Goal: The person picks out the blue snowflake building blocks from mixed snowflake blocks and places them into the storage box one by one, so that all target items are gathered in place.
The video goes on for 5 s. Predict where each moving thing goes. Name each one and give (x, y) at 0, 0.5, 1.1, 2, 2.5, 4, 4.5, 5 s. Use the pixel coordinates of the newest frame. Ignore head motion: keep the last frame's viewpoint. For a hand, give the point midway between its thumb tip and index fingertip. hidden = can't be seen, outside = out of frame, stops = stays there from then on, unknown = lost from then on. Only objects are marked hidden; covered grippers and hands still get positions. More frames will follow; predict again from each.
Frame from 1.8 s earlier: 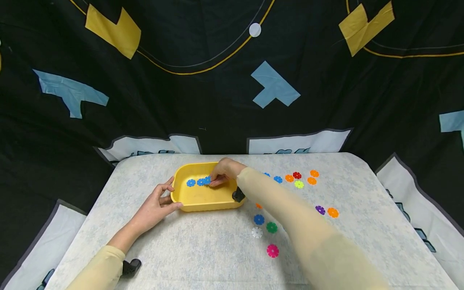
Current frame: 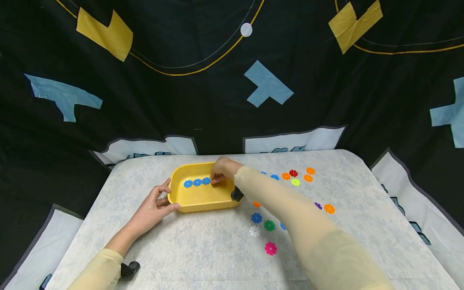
right hand: (207, 176) (205, 169) (220, 160) (252, 157) (269, 162) (277, 186) stops

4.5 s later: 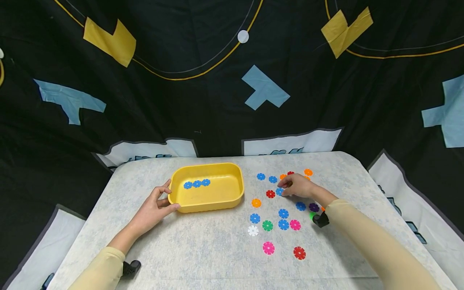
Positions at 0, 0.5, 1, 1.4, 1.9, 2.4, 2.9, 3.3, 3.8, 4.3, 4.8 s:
blue snowflake block: (280, 192) (279, 191) (279, 191) (280, 191) (280, 191) (281, 190) (274, 179) (259, 167) (236, 164) (219, 177) (214, 183)
right hand: (274, 189) (273, 189) (273, 190) (273, 190) (273, 189) (275, 186) (269, 175) (254, 164) (232, 162) (215, 173) (211, 180)

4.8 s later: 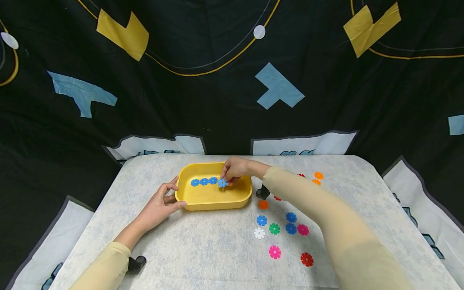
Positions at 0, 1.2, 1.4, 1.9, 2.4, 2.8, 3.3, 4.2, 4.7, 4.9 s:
right hand: (219, 179) (221, 178) (222, 178) (225, 174) (231, 161) (259, 153) (277, 163) (277, 175) (276, 177) (275, 178)

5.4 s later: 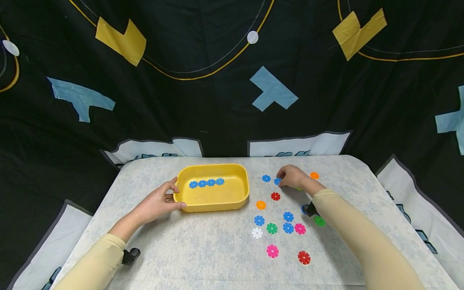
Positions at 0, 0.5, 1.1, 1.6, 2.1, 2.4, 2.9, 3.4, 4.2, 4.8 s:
blue snowflake block: (278, 181) (278, 181) (278, 181) (277, 181) (275, 174) (267, 168) (247, 166) (232, 169) (226, 180) (230, 182)
right hand: (272, 180) (272, 181) (272, 180) (272, 179) (270, 170) (263, 165) (244, 163) (228, 167) (224, 177) (226, 175)

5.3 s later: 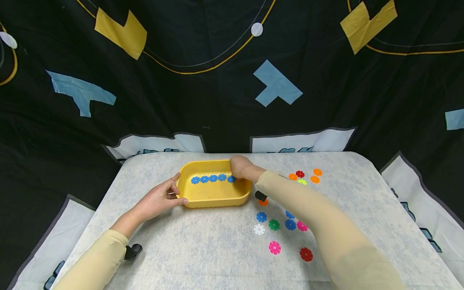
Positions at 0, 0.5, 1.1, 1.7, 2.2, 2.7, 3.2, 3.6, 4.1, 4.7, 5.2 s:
blue snowflake block: (269, 175) (269, 175) (269, 175) (269, 175) (269, 175) (269, 175) (268, 175) (268, 175) (268, 175) (267, 171) (258, 158)
right hand: (230, 172) (228, 169) (245, 156) (265, 164) (270, 172) (268, 173) (263, 173) (263, 173) (263, 175) (263, 168) (254, 156)

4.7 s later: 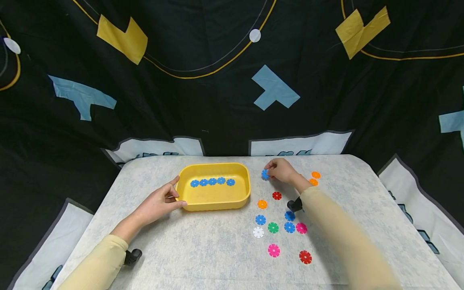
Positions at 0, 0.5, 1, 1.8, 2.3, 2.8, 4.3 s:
blue snowflake block: (265, 174) (256, 161) (235, 166) (194, 184) (194, 190) stops
right hand: (261, 171) (252, 158) (231, 164) (193, 181) (192, 185) stops

